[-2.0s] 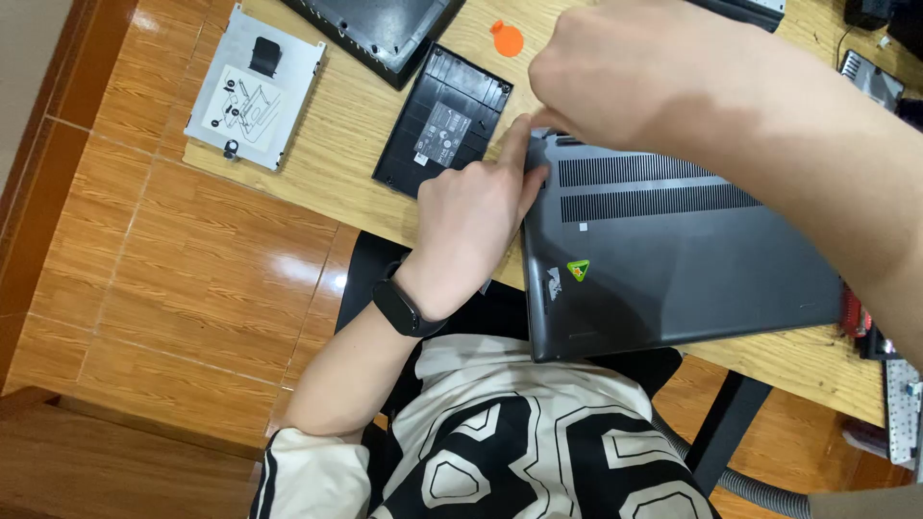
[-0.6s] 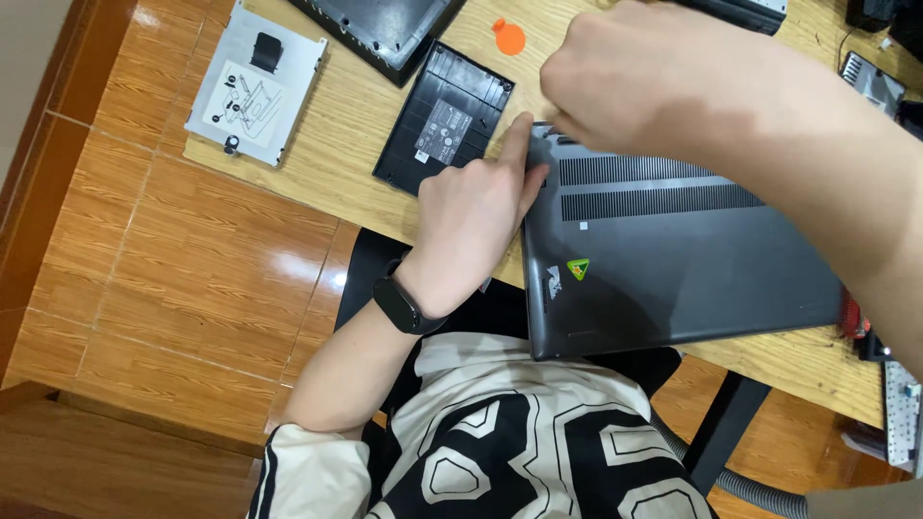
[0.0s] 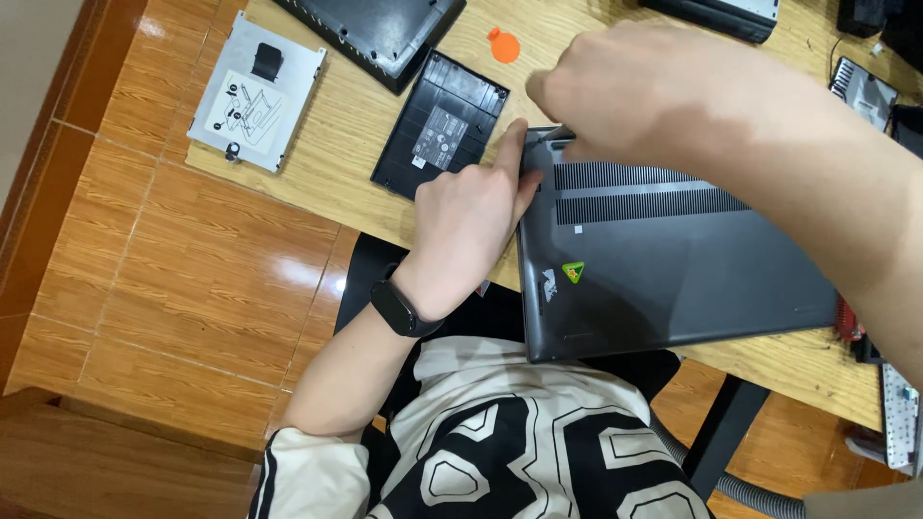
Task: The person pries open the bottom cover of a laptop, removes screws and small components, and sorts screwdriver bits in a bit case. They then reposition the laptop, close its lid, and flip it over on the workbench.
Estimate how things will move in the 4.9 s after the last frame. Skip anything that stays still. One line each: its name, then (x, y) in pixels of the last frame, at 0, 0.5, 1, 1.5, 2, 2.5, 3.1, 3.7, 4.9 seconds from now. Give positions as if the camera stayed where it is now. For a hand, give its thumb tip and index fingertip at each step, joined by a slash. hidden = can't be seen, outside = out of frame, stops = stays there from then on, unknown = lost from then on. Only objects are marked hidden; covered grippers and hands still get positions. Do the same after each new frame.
left hand: (539, 173)/(516, 116) (544, 173)/(520, 116) (545, 173)/(520, 117) (544, 171)/(520, 116) (510, 153)/(507, 104) (412, 99)/(429, 63) (408, 105)/(429, 80) (408, 106)/(433, 87) (547, 190)/(533, 123)
right hand: (570, 159)/(578, 103) (570, 125)/(588, 116) (557, 126)/(596, 111) (551, 130)/(583, 112) (562, 146)/(604, 121) (577, 139)/(594, 104) (560, 139)/(610, 119) (561, 128)/(597, 107) (577, 140)/(610, 110)

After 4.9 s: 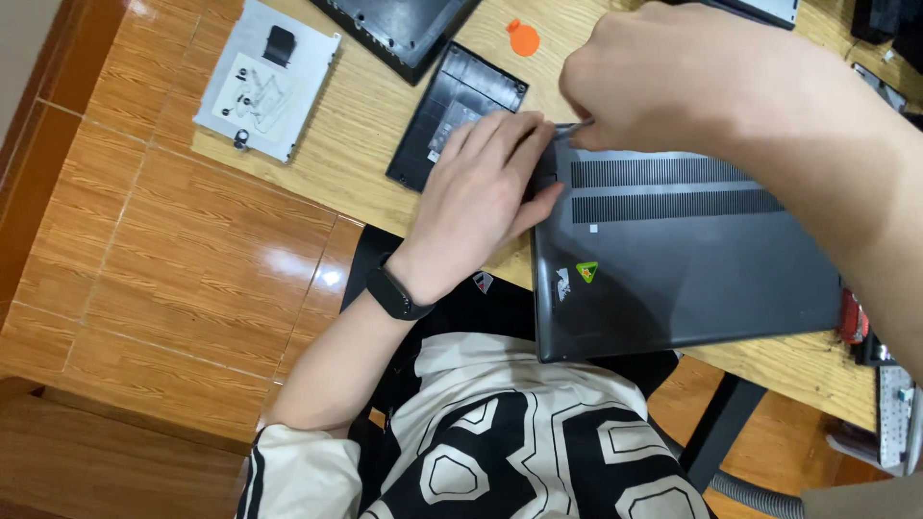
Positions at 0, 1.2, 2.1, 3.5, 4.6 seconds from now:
right hand: (586, 140)/(620, 111) (581, 122)/(616, 108) (571, 121)/(606, 104) (605, 116)/(599, 102) (581, 137)/(598, 113)

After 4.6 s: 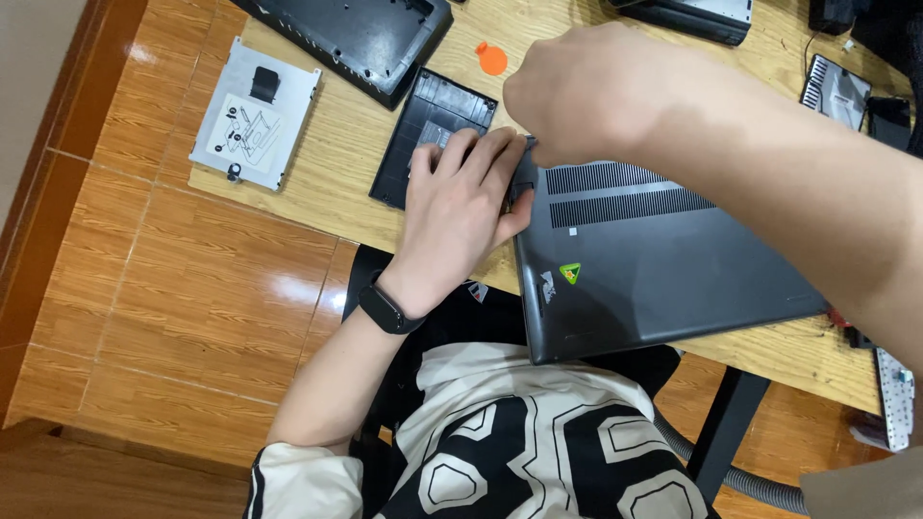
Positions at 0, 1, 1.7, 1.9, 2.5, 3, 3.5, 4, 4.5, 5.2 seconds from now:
dark gray laptop: (672, 232) (672, 232) (672, 232) (672, 232) (672, 232) (672, 232) (672, 232) (672, 232) (667, 240) (651, 251)
silver precision screwdriver: hidden hidden (534, 143) (528, 143) hidden hidden hidden (637, 72) (713, 311) (724, 362)
left hand: (527, 195)/(517, 138) (531, 186)/(512, 152) (510, 191)/(514, 145) (509, 199)/(511, 138) (515, 200)/(521, 151) (517, 210)/(522, 144) (515, 204)/(522, 146) (512, 207)/(516, 151) (505, 330)/(535, 291) (537, 388)/(563, 370)
right hand: (551, 145)/(565, 122) (552, 135)/(548, 133) (555, 129)/(584, 128) (549, 131)/(580, 123) (569, 137)/(573, 134) (565, 140)/(550, 119) (577, 146)/(574, 141) (565, 147)/(551, 128) (709, 325)/(695, 325) (730, 346)/(699, 324)

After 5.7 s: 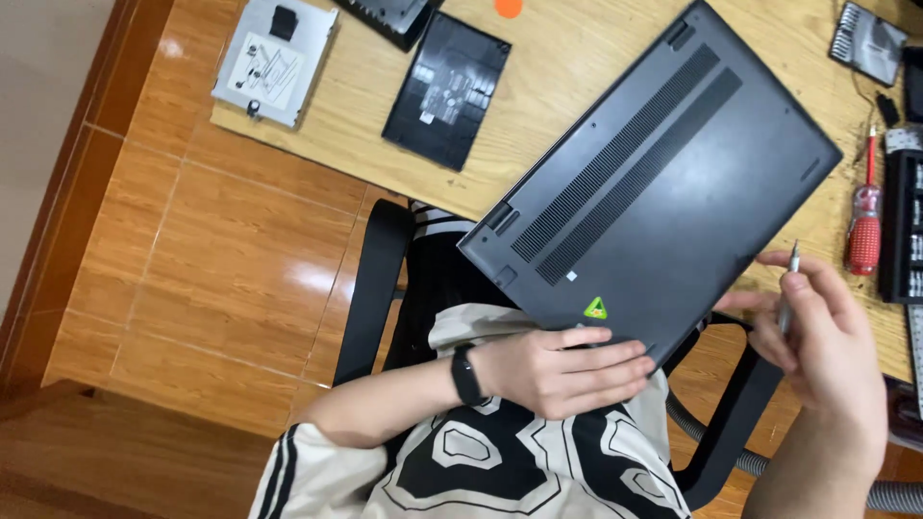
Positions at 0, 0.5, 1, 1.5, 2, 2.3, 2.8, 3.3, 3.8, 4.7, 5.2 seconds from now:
dark gray laptop: (652, 198) (652, 159) (649, 167) (684, 156) (700, 167) (692, 160) stops
silver precision screwdriver: (789, 293) (820, 222) (882, 331) (828, 355) (759, 342) (769, 358) (772, 360) (767, 348) (812, 355) (797, 360) (807, 375)
left hand: (616, 389)/(643, 377) (654, 371)/(682, 353) (650, 368)/(674, 351) (677, 363)/(691, 350) (686, 369)/(706, 356) (681, 353)/(714, 299) (670, 340)/(708, 287) (692, 357)/(720, 288) (849, 377)/(856, 365) (838, 390)/(817, 352) (781, 382)/(772, 363)
right hand: (790, 275)/(756, 256) (814, 236)/(807, 217) (873, 346)/(869, 310) (785, 352)/(781, 345) (730, 347)/(728, 335) (743, 353)/(763, 343) (749, 353)/(774, 343) (736, 342)/(752, 331) (724, 340)/(739, 329) (713, 346)/(715, 345) (836, 388)/(850, 360)

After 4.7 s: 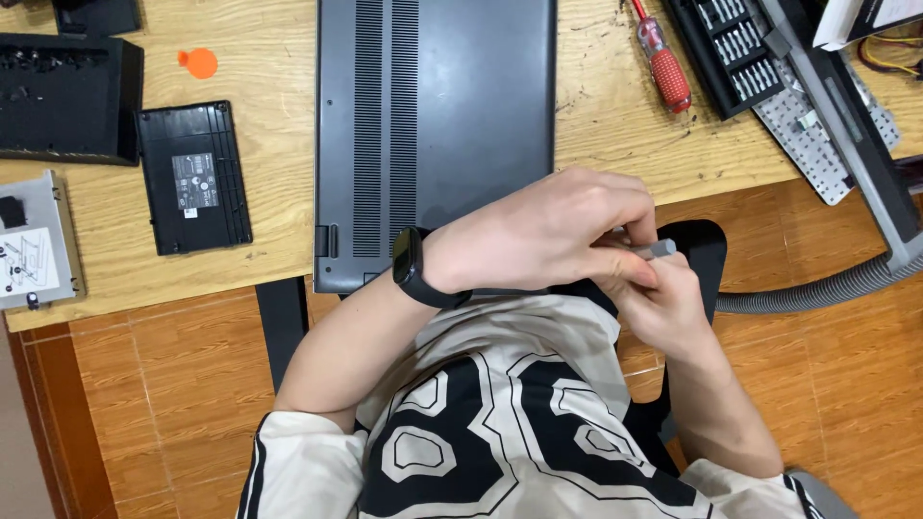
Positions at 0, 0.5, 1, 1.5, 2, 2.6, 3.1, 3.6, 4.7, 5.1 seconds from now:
silver precision screwdriver: (649, 251) (631, 272) (598, 275) outside outside (599, 22) (594, 47) (559, 293) (808, 78) (785, 88)
left hand: (648, 280)/(628, 245) (608, 293)/(611, 272) (512, 346)/(527, 329) (455, 307)/(468, 291) (399, 283)/(416, 276) (376, 261)/(391, 274) (370, 257)/(386, 269) (517, 303)/(514, 278) outside outside
right hand: (594, 268)/(600, 265) (645, 279)/(663, 237) (601, 302)/(601, 255) outside outside (607, 46)/(622, 47) (591, 62)/(615, 59) (561, 303)/(546, 280) (791, 86)/(797, 60) (773, 104)/(781, 75)

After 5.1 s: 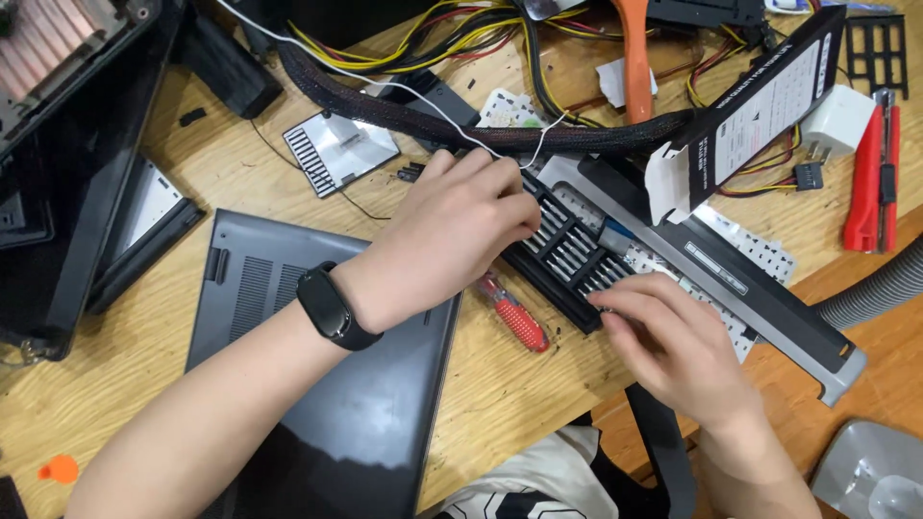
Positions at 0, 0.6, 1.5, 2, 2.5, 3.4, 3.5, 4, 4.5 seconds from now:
silver precision screwdriver: (609, 306) (610, 308) hidden hidden (697, 292) (563, 459) (548, 478) outside outside
small metal screwdriver bit: hidden hidden hidden hidden (593, 266) (519, 501) outside outside outside
left hand: (527, 237)/(525, 233) (516, 271)/(534, 245) (509, 278)/(526, 236) (505, 279)/(522, 248) (546, 295)/(552, 257) outside outside outside outside
right hand: (605, 320)/(599, 297) (605, 316)/(602, 294) (567, 305)/(553, 272) (582, 293)/(556, 268) (618, 264)/(618, 256) (522, 461)/(488, 434) (510, 479)/(473, 459) outside outside

